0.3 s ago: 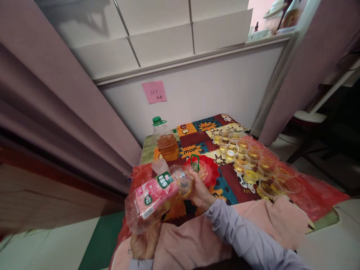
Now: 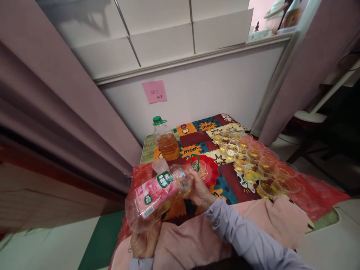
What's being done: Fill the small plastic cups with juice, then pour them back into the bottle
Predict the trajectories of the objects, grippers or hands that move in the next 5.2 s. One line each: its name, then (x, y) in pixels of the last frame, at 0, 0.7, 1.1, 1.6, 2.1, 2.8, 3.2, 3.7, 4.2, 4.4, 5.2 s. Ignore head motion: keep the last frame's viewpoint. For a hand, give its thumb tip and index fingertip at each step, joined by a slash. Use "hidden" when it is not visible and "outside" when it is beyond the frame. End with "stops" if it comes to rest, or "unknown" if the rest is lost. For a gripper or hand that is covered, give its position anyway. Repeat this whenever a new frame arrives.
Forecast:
clear juice bottle with pink label: (159, 195) (159, 195) (159, 195) (159, 194) (159, 194) (160, 195) (160, 195) (161, 196) (161, 199) (160, 201) (153, 209)
left hand: (137, 219)/(140, 202) (135, 219)/(139, 201) (137, 218)/(140, 201) (139, 217)/(140, 200) (137, 216)/(142, 202) (137, 217)/(142, 201) (137, 217)/(144, 200) (143, 213)/(146, 200) (158, 221)/(136, 204) (159, 224)/(136, 202) (157, 226)/(129, 213)
right hand: (189, 170)/(180, 176) (189, 170)/(180, 176) (189, 169)/(181, 176) (189, 169)/(181, 177) (189, 169)/(181, 177) (189, 169)/(181, 176) (189, 169)/(181, 176) (187, 170)/(184, 172) (176, 179)/(182, 175) (169, 187)/(175, 176) (196, 174)/(194, 160)

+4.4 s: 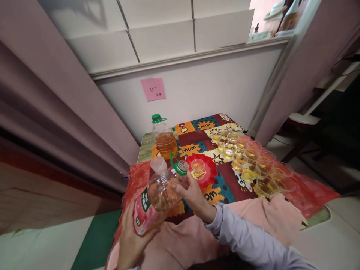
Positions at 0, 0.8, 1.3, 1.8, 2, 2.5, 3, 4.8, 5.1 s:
clear juice bottle with pink label: (158, 200) (151, 207) (151, 206) (152, 208) (152, 209) (153, 209) (153, 209) (155, 206) (155, 206)
small clear plastic cup: (198, 168) (196, 168) (196, 167) (204, 140) (208, 137) (207, 139) stops
left hand: (156, 223)/(133, 201) (155, 224)/(126, 212) (156, 225)/(127, 211) (155, 225)/(127, 212) (154, 226)/(126, 212) (153, 227)/(124, 214) (153, 226)/(125, 214) (156, 226)/(128, 213) (156, 226)/(128, 213)
right hand: (169, 185)/(174, 174) (194, 173)/(193, 159) (197, 171)/(193, 158) (203, 140)/(203, 130) (206, 136)/(206, 128) (206, 141)/(207, 132) (205, 141)/(206, 133) (158, 168)/(158, 166) (159, 161)/(159, 161)

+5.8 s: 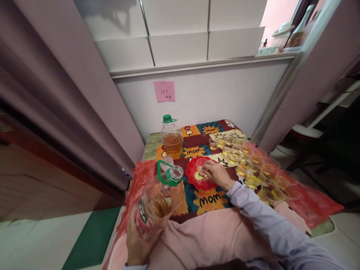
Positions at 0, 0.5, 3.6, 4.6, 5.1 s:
clear juice bottle with pink label: (159, 203) (159, 203) (162, 192) (163, 190) (163, 190)
right hand: (203, 170)/(202, 172) (201, 173)/(203, 159) (187, 177)/(180, 163) (192, 170)/(185, 165) (192, 168)/(183, 167)

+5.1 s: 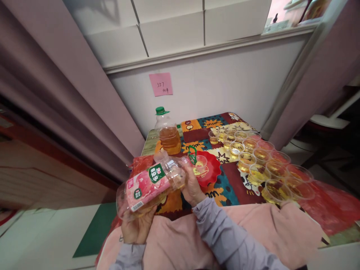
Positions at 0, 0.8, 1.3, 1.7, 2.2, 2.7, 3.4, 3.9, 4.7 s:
left hand: (134, 204)/(132, 187) (131, 206)/(133, 188) (134, 206)/(134, 190) (131, 205)/(137, 189) (131, 206)/(138, 190) (134, 206)/(138, 190) stops

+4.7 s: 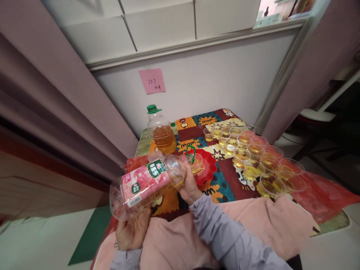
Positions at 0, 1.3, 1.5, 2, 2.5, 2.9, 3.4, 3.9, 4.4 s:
clear juice bottle with pink label: (150, 182) (150, 183) (150, 183) (150, 183) (153, 187) (150, 193) (148, 198) stops
left hand: (130, 207)/(134, 194) (128, 208)/(133, 194) (128, 209)/(134, 195) (126, 207)/(132, 193) (109, 214)/(121, 197) (150, 218)/(117, 204) (149, 222)/(117, 203) (148, 218)/(115, 206) (148, 219)/(116, 206)
right hand: (184, 159)/(173, 160) (183, 159)/(172, 161) (183, 160)/(172, 162) (183, 159)/(173, 161) (178, 165)/(175, 160) (171, 176)/(165, 170) (170, 193)/(157, 173) (181, 169)/(174, 164) (212, 164)/(215, 157)

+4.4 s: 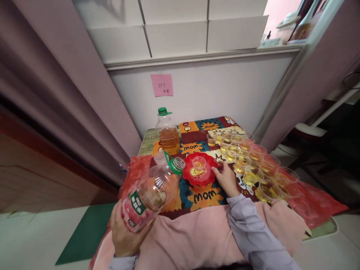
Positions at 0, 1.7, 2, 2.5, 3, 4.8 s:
small clear plastic cup: (199, 166) (192, 164) (204, 148) (214, 144) stops
right hand: (214, 166)/(217, 161) (190, 167)/(190, 154) (201, 147)/(203, 135) (212, 147)/(213, 136) (211, 147)/(214, 136) unknown

